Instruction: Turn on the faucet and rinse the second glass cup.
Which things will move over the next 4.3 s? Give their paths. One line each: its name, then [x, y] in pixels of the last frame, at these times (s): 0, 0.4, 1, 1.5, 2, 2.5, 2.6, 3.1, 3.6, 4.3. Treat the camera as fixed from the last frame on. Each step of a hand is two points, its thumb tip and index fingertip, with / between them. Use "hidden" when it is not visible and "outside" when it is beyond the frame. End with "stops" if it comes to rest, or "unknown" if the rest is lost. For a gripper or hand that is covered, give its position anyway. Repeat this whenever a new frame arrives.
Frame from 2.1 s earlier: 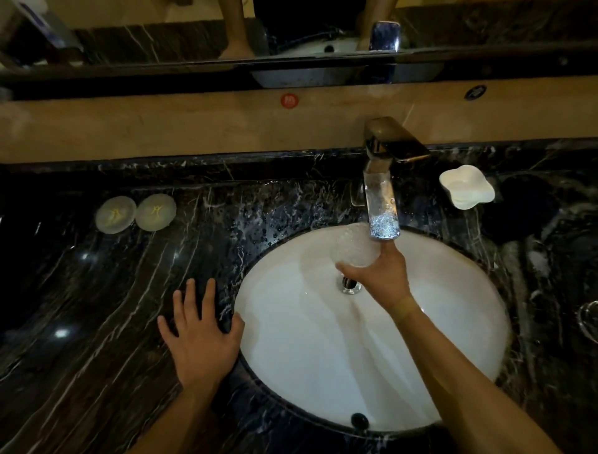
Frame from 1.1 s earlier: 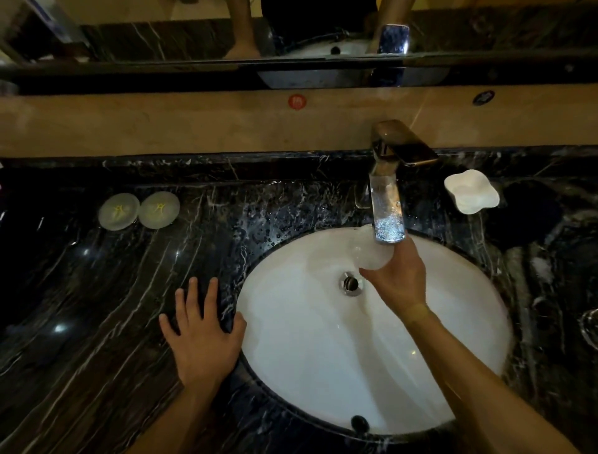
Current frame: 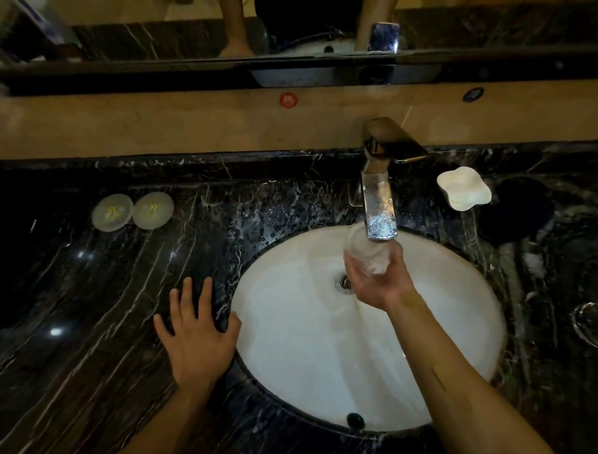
clear glass cup: [368, 249] [387, 262] [368, 263] [382, 262] [369, 269] [372, 263] [370, 279] [370, 266] [363, 269] [363, 263]
right hand: [378, 229]/[349, 250] [393, 242]/[358, 249] [349, 253]/[367, 238] [389, 229]/[353, 240] [349, 275]/[368, 243] [353, 273]/[375, 235] [352, 286]/[366, 252] [352, 277]/[371, 236] [346, 284]/[364, 243] [341, 282]/[366, 237]

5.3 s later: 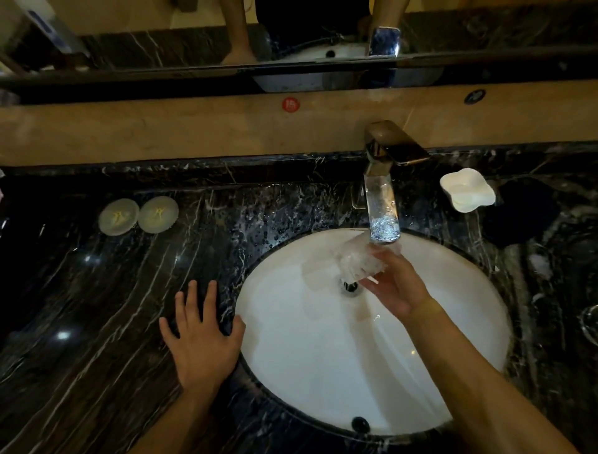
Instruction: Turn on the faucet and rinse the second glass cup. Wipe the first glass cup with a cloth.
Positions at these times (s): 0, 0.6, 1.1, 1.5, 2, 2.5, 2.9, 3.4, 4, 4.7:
clear glass cup: [366, 259] [390, 263] [418, 343] [433, 347] [453, 357] [459, 362] [486, 337] outside outside outside
clear glass cup: [591, 324] [591, 324] [591, 324] [591, 324] [591, 324] [591, 324] [591, 324] [591, 324] outside outside
chrome faucet handle: [396, 143] [396, 143] [396, 143] [396, 142] [397, 152] [397, 158] stops
left hand: [237, 318]/[210, 285] [237, 318]/[210, 285] [291, 278]/[270, 240] [416, 204]/[420, 134] [402, 236]/[414, 160] [393, 310]/[386, 253] [431, 428]/[408, 366] outside/[566, 335] outside [577, 309]/[574, 277]
right hand: [362, 254]/[363, 241] [411, 255]/[370, 265] [405, 326]/[414, 319] [414, 363]/[442, 318] [428, 373]/[461, 327] [446, 393]/[460, 328] [497, 360]/[477, 330] outside outside outside

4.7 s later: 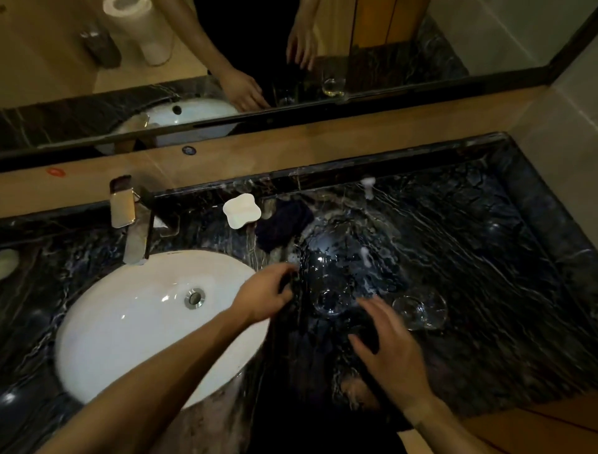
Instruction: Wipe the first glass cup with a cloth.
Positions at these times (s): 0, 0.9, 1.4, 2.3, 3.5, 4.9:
clear glass cup: [331, 295] [339, 294] [344, 313] [351, 328] [366, 331] [355, 300]
dark navy cloth: [283, 224] [283, 224] [303, 308] [349, 334] [367, 340] [350, 302]
left hand: [289, 291]/[297, 267] [276, 227]/[280, 215] [299, 341]/[300, 296] [358, 357]/[367, 322] [366, 349]/[390, 314] [369, 341]/[367, 279]
right hand: [349, 337]/[358, 296] [315, 314]/[341, 276] [329, 338]/[334, 281] [347, 364]/[319, 302] [346, 284]/[340, 314] [365, 262]/[352, 271]

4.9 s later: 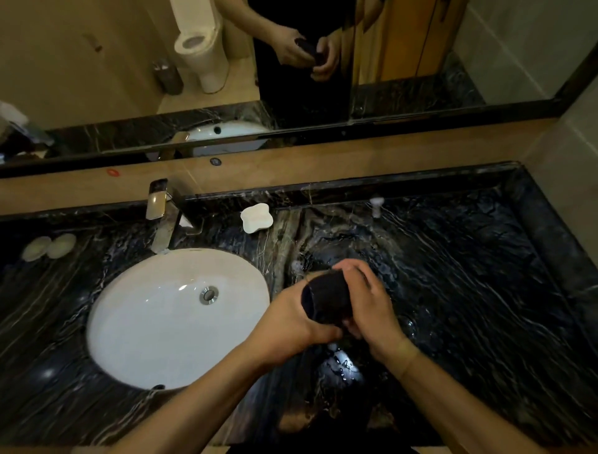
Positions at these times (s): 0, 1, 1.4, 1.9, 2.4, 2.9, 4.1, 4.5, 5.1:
clear glass cup: [331, 297] [342, 318] [335, 297] [337, 306] [346, 316] [328, 298] [331, 315] [344, 319] [336, 303]
dark navy cloth: [325, 298] [336, 324] [330, 297] [330, 307] [339, 326] [321, 299] [324, 315] [338, 324] [331, 304]
left hand: [337, 334]/[342, 278] [326, 336]/[356, 301] [344, 332]/[345, 286] [338, 327]/[346, 286] [346, 342]/[366, 295] [333, 339]/[339, 299] [322, 342]/[338, 305] [338, 346]/[356, 302] [344, 338]/[345, 298]
right hand: [343, 263]/[332, 271] [326, 281]/[324, 313] [355, 272]/[339, 271] [346, 260]/[324, 267] [331, 280]/[326, 299] [344, 266]/[325, 279] [336, 274]/[322, 279] [333, 288]/[328, 299] [345, 273]/[336, 279]

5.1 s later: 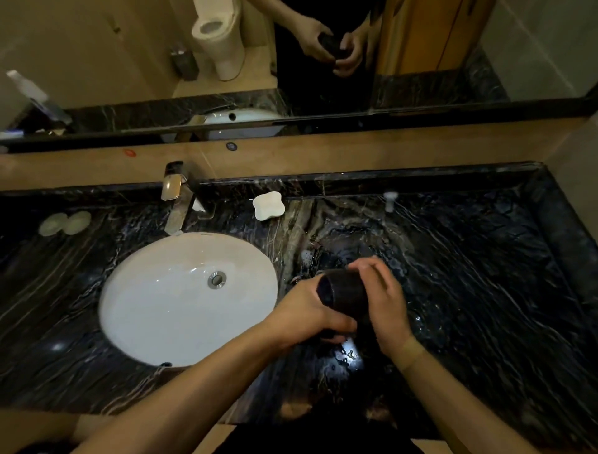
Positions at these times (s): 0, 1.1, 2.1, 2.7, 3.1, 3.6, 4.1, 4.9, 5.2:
clear glass cup: [348, 292] [331, 299] [350, 288] [339, 287] [348, 282] [355, 285] [345, 288] [344, 285] [354, 270]
dark navy cloth: [342, 292] [325, 296] [335, 286] [318, 277] [334, 283] [336, 289] [331, 284] [325, 280] [336, 294]
left hand: [354, 327]/[356, 288] [328, 322]/[331, 298] [359, 302]/[341, 262] [311, 256]/[316, 245] [332, 277]/[335, 254] [335, 283]/[341, 260] [323, 270]/[329, 249] [321, 266]/[329, 245] [334, 300]/[344, 275]
right hand: [358, 262]/[348, 268] [325, 332]/[323, 271] [337, 256]/[338, 258] [346, 257]/[329, 255] [349, 245]/[318, 260] [366, 251]/[325, 263] [341, 252]/[318, 260] [345, 253]/[316, 261] [367, 238]/[334, 253]

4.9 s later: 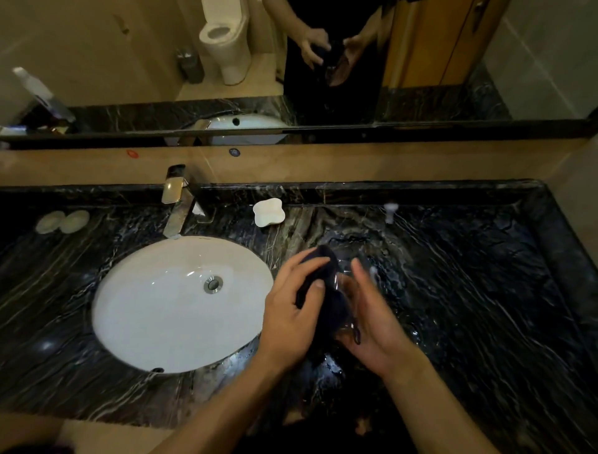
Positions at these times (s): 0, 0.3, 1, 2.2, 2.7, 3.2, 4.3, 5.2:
clear glass cup: [343, 298] [353, 283] [349, 290] [332, 316] [348, 304] [335, 298] [341, 301] [346, 281]
dark navy cloth: [324, 292] [334, 307] [330, 312] [307, 295] [329, 316] [307, 297] [326, 296] [330, 298]
left hand: [320, 278]/[330, 257] [332, 313]/[344, 287] [329, 323]/[341, 295] [306, 267]/[311, 258] [336, 326]/[340, 303] [302, 272]/[303, 259] [325, 285]/[324, 261] [341, 309]/[343, 281]
right hand: [345, 265]/[315, 272] [367, 251]/[334, 264] [365, 254]/[329, 270] [362, 270]/[326, 281] [365, 264]/[329, 281] [331, 277]/[312, 280] [334, 269]/[323, 271] [352, 250]/[322, 267]

